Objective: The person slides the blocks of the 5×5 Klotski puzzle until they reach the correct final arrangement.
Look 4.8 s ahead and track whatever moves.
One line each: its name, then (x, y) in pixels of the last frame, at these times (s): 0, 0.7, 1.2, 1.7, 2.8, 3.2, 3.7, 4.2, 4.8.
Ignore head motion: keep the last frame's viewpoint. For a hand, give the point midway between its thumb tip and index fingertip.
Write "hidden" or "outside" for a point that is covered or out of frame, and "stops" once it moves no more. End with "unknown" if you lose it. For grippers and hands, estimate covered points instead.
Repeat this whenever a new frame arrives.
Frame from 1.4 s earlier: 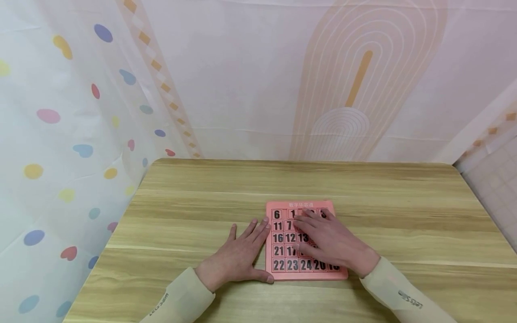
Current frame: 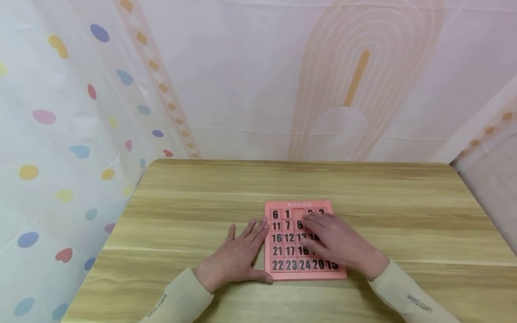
pink number 2 tile: (310, 214) (310, 214) (310, 214) (307, 213) (301, 214) stops
right hand: (288, 230) (296, 230) (295, 231) (293, 230) (287, 230) (284, 230) (286, 230) (306, 225) (313, 228)

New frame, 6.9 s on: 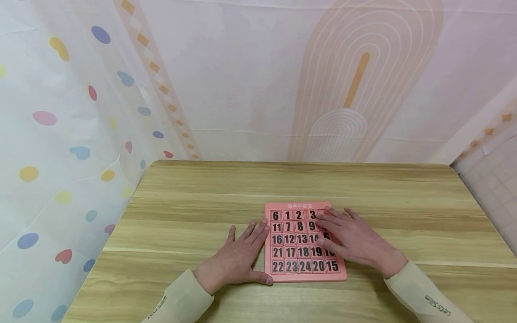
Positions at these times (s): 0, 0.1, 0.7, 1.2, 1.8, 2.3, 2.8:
right hand: (304, 230) (303, 229) (301, 229) (306, 230) (312, 241) (312, 237) unknown

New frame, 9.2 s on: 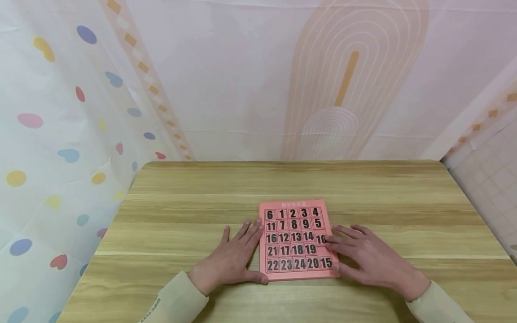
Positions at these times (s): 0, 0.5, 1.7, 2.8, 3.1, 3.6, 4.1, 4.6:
pink number 15 tile: (326, 263) (326, 263) (326, 263) (326, 260) (325, 256) (323, 251) (322, 250) (337, 250)
right hand: (315, 253) (315, 250) (318, 254) (319, 273) (317, 267) (315, 263) (316, 260) (314, 267)

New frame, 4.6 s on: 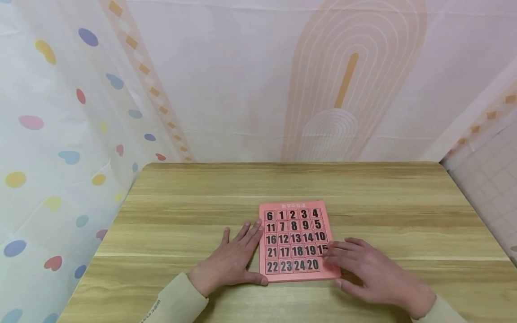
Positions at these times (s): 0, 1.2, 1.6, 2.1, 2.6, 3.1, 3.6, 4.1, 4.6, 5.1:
pink number 20 tile: (313, 265) (325, 264) (326, 264) (330, 263) (335, 263) (339, 262) stops
pink number 24 tile: (300, 265) (300, 265) (300, 265) (313, 264) (318, 264) (324, 264) stops
pink number 23 tile: (286, 266) (286, 266) (286, 266) (286, 266) (286, 266) (286, 266) (286, 266) (286, 266) (303, 265) (312, 265)
right hand: (314, 269) (316, 281) (317, 281) (311, 284) (313, 284) (319, 284) (321, 283) (308, 287) (297, 288) (305, 287)

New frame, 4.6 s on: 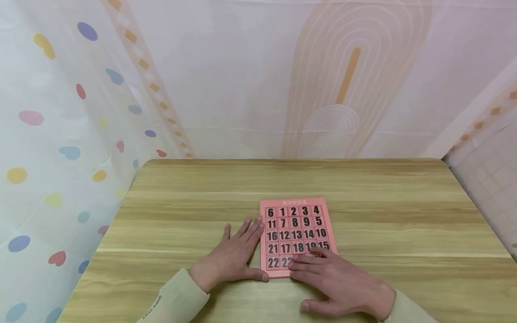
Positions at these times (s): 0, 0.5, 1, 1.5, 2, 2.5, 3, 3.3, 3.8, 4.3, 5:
pink number 23 tile: (288, 262) (298, 263) (300, 262) (300, 262) (300, 262) (300, 262) hidden hidden hidden hidden hidden
pink number 22 tile: (274, 263) (274, 263) (274, 263) (274, 263) (274, 263) (275, 263) (280, 262) (282, 263) (286, 262) (287, 262) hidden
right hand: (283, 286) (292, 285) (295, 284) (281, 287) (268, 288) (269, 288) (274, 288) (276, 288) (280, 288) (281, 287) (268, 272)

